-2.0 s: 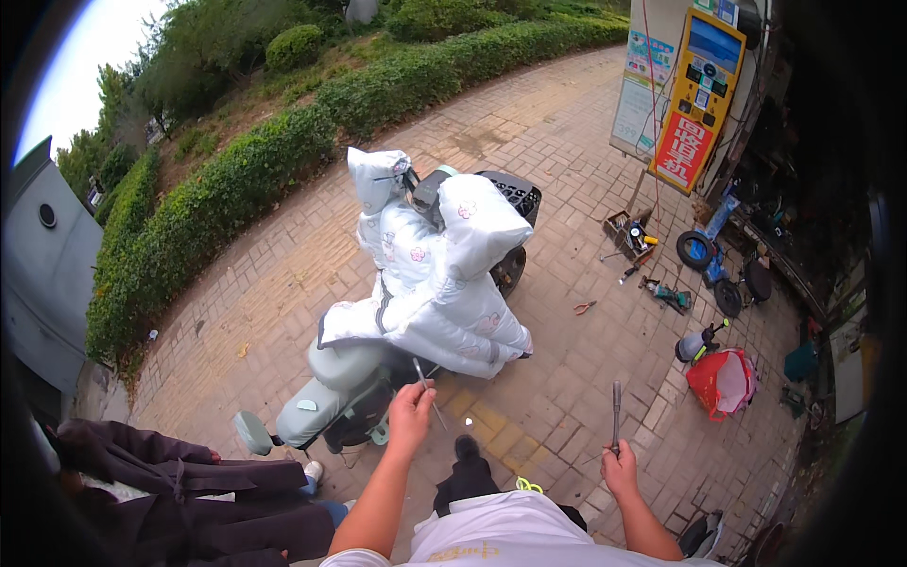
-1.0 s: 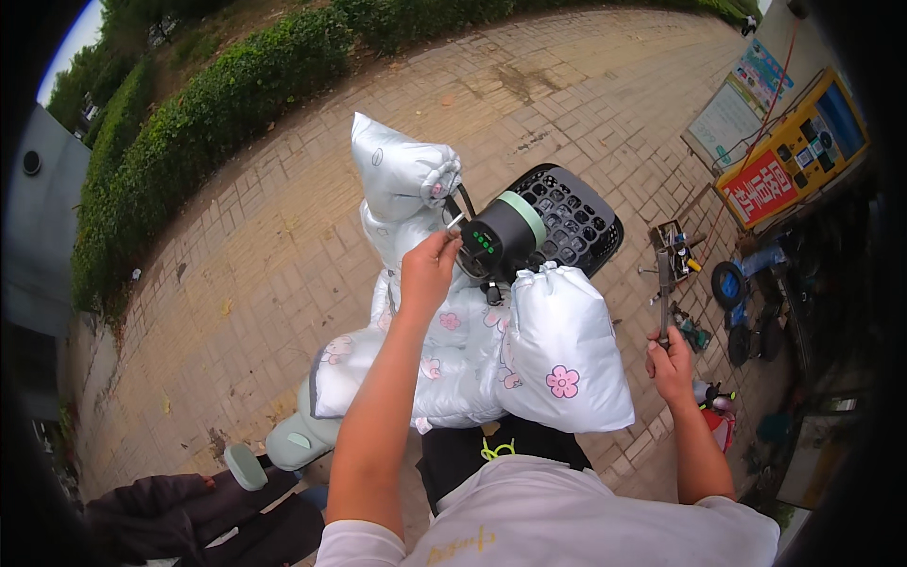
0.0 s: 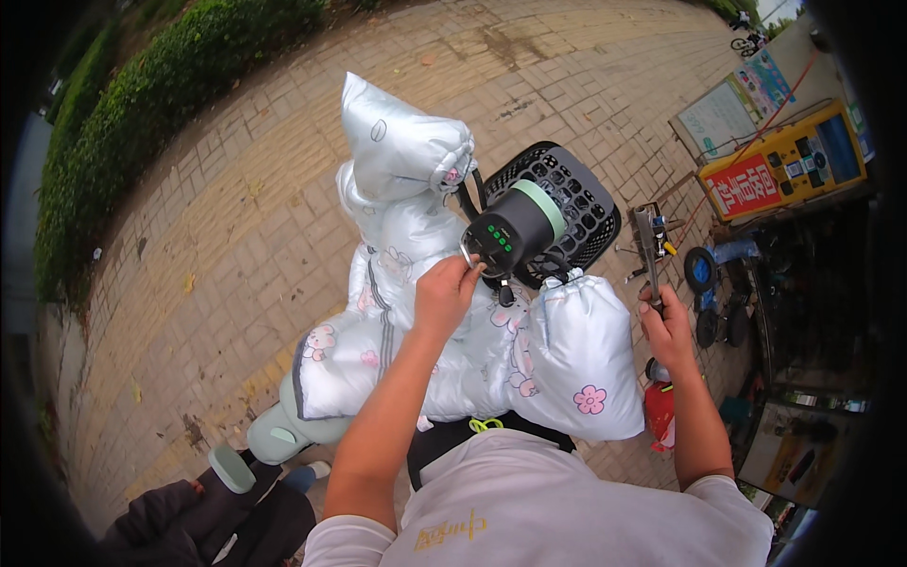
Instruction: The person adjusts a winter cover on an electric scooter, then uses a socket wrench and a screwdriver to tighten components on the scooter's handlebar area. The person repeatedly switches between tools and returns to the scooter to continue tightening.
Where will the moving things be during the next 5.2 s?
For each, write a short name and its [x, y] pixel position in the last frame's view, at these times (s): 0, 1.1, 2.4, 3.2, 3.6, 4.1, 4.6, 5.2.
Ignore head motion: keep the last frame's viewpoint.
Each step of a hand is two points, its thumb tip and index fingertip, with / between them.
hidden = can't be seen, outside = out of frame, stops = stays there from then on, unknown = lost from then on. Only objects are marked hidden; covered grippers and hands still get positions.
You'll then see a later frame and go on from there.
metal socket wrench: [649, 262] [603, 277] [544, 265] [547, 266] [546, 240] [502, 199] [518, 216] [528, 237]
L-shaped hex key: [466, 254] [487, 258] [482, 264] [485, 250] [480, 246] [473, 255] [467, 266] [470, 249]
left hand: [478, 266]/[470, 265] [477, 261]/[478, 248] [554, 352]/[522, 319] [494, 264]/[484, 241] [490, 254]/[490, 235] [480, 252]/[476, 242] [484, 264]/[468, 245] [599, 374]/[597, 337]
right hand: [643, 307]/[643, 303] [633, 300]/[639, 286] [589, 280]/[595, 266] [584, 295]/[594, 281] [591, 254]/[595, 236] [533, 167]/[526, 155] [559, 200]/[563, 179] [563, 240]/[587, 228]

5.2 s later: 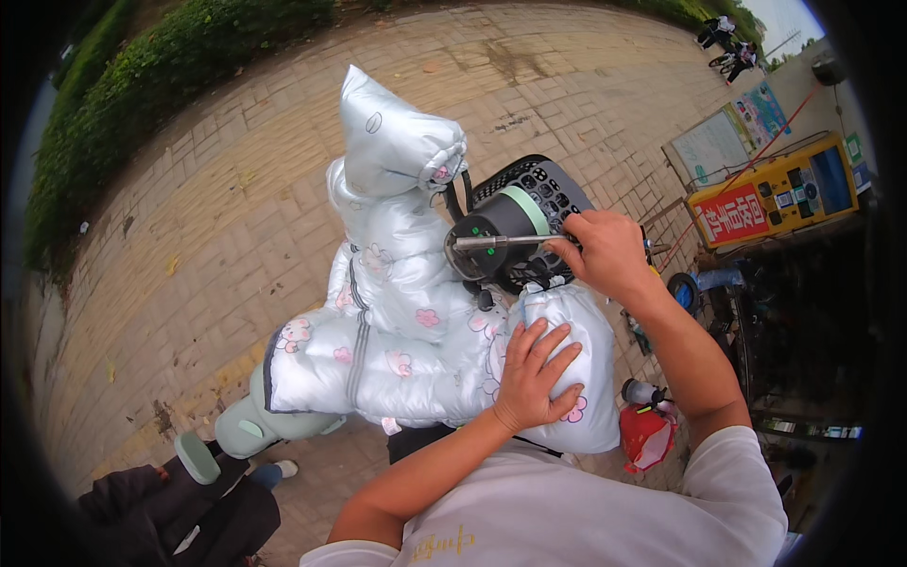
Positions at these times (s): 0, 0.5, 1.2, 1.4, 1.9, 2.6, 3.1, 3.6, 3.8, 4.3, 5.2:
metal socket wrench: [513, 241] [516, 242] [494, 213] [489, 212] [476, 202] [489, 207] [487, 204] [505, 229] [511, 247] [511, 237] [482, 203]
L-shaped hex key: [453, 248] [454, 250] [445, 256] [445, 258] [446, 274] [452, 257] [451, 256] [451, 254] [452, 255] [454, 254] [446, 259]
left hand: [577, 385]/[577, 347] [461, 258]/[457, 242] [453, 260]/[451, 248] [454, 261]/[449, 250] [461, 265]/[453, 259] [462, 260]/[458, 256] [599, 427]/[593, 409] [593, 421]/[582, 412] [594, 420]/[582, 412] [464, 263]/[458, 244] [460, 260]/[456, 251]
right hand: [548, 246]/[573, 236] [556, 251]/[575, 238] [530, 199]/[540, 178] [526, 194]/[533, 171] [504, 176]/[498, 156] [526, 184]/[526, 163] [517, 183]/[532, 155] [542, 221]/[567, 200] [546, 252]/[579, 243] [547, 240]/[577, 222] [509, 183]/[519, 152]

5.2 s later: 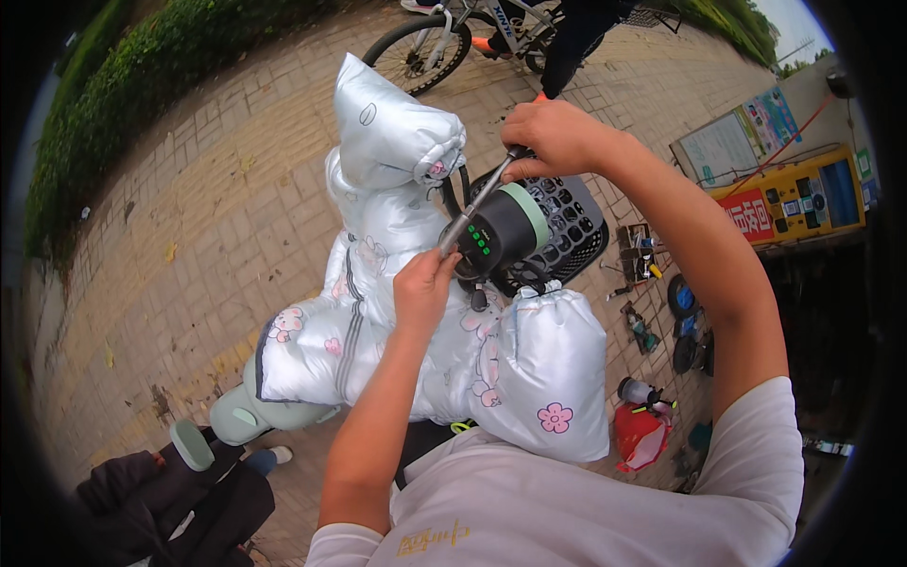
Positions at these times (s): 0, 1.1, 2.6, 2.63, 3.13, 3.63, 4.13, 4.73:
metal socket wrench: [479, 200] [461, 191] [500, 204] [499, 202] [509, 202] [516, 211] [518, 213] [520, 269]
L-shaped hex key: [439, 257] [447, 252] [447, 256] [445, 257] [453, 252] [462, 255] hidden hidden
left hand: [454, 257]/[450, 249] [579, 423]/[561, 383] [583, 421]/[544, 399] [581, 420]/[535, 399] [594, 409]/[523, 389] [446, 297]/[428, 280] [429, 220]/[464, 235] [443, 211]/[466, 242]
right hand: [507, 180]/[519, 148] [487, 173]/[494, 132] [526, 200]/[557, 185] [523, 198]/[553, 183] [542, 203]/[565, 184] [543, 196]/[572, 188] [548, 197]/[579, 200] [557, 274]/[581, 295]

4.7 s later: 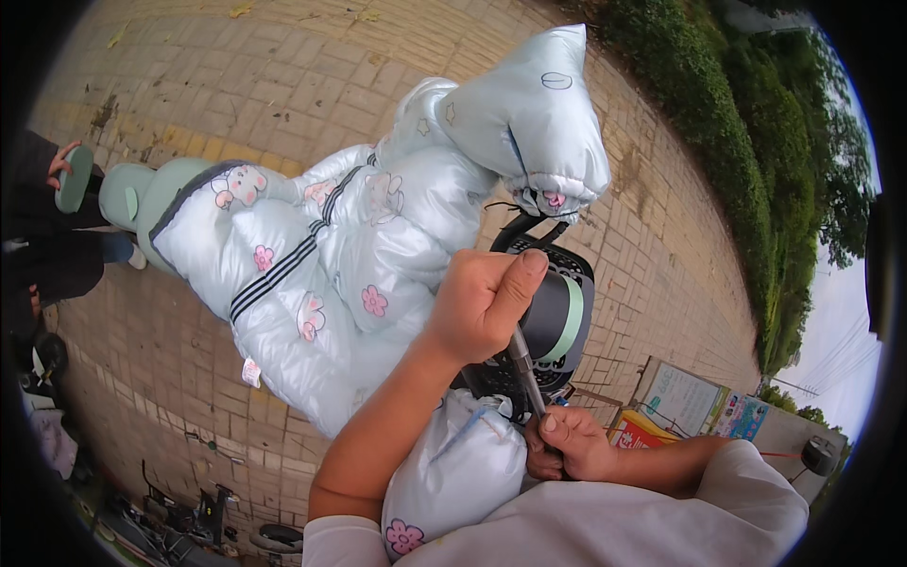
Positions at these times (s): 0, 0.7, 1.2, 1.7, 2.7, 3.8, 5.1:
metal socket wrench: [529, 386] [585, 297] [557, 288] [550, 283] [558, 264] [565, 290] [531, 381]
left hand: [534, 259]/[507, 306] [511, 248]/[508, 282] [476, 295]/[482, 299] [464, 319]/[460, 315] [499, 265]/[502, 260] [449, 228]/[449, 262] [529, 275]/[480, 303]
right hand: [547, 418]/[542, 450] [621, 306]/[641, 331] [603, 281]/[629, 280] [595, 271]/[621, 259] [598, 260]/[602, 247] [559, 316]/[597, 304] [525, 422]/[534, 444]

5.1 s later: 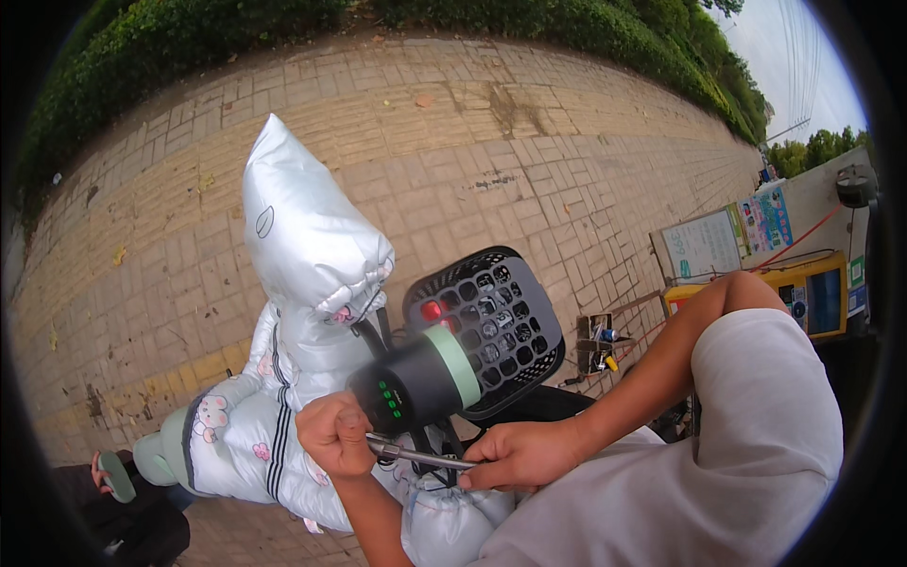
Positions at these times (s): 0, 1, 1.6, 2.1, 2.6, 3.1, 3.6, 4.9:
metal socket wrench: [432, 459] [384, 363] [373, 401] [334, 333] [383, 336] [428, 314] [381, 318] [388, 340]
L-shaped hex key: hidden hidden hidden hidden [379, 400] [372, 410] [360, 418] [362, 415]
left hand: [347, 409]/[357, 427] [325, 397]/[350, 398] [339, 449]/[349, 426] [307, 388]/[325, 364] [383, 389]/[364, 373] [401, 376]/[368, 365] [371, 379]/[346, 367] [355, 378]/[362, 393]
right hand: [459, 484]/[487, 491] [422, 348]/[427, 325] [391, 368]/[386, 338] [350, 304]/[341, 286] [400, 306]/[373, 281] [473, 289]/[460, 259] [415, 286]/[397, 257] [448, 330]/[464, 274]

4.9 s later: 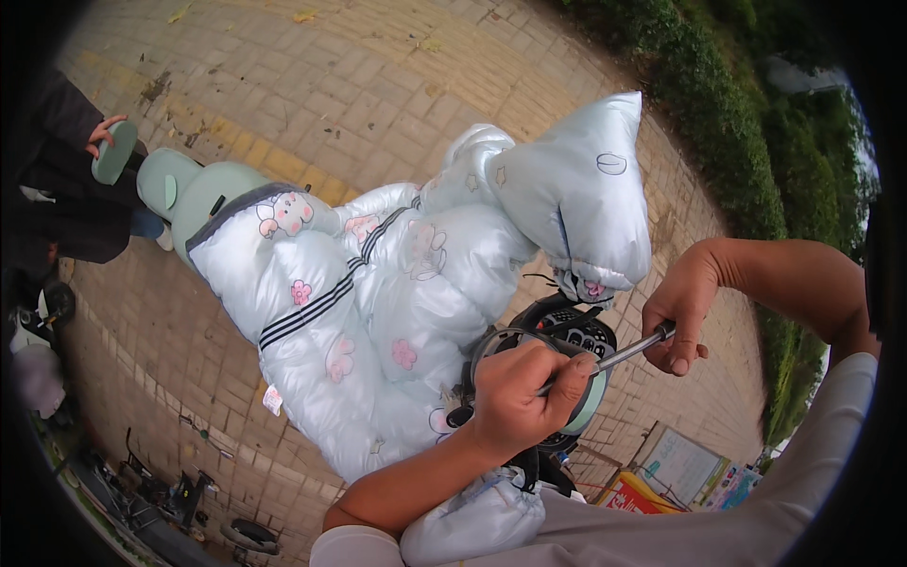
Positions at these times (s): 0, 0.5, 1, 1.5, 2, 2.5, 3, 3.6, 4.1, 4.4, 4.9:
metal socket wrench: [626, 353] [628, 380] [624, 410] [603, 440] [590, 456] [577, 463] [572, 461] [629, 401] [640, 353] [656, 392] [638, 336]
L-shaped hex key: [547, 387] hidden hidden hidden hidden hidden hidden [539, 379] [549, 362] [571, 368] [552, 354]
left hand: [584, 357]/[566, 371] [600, 350]/[556, 383] [602, 350]/[549, 381] [598, 364]/[544, 384] [595, 367]/[542, 386] [594, 370]/[541, 386] [592, 372]/[539, 387] [588, 379]/[581, 384] [599, 367]/[592, 358] [609, 386]/[608, 380] [597, 348]/[598, 339]
right hand: [664, 383]/[693, 359] [657, 413]/[692, 390] [640, 458]/[675, 446] [603, 496]/[642, 490] [581, 514]/[608, 518] [558, 521]/[599, 522] [552, 519]/[585, 528] [653, 419]/[655, 401] [657, 359]/[658, 338] [671, 412]/[679, 389] [659, 340]/[661, 320]

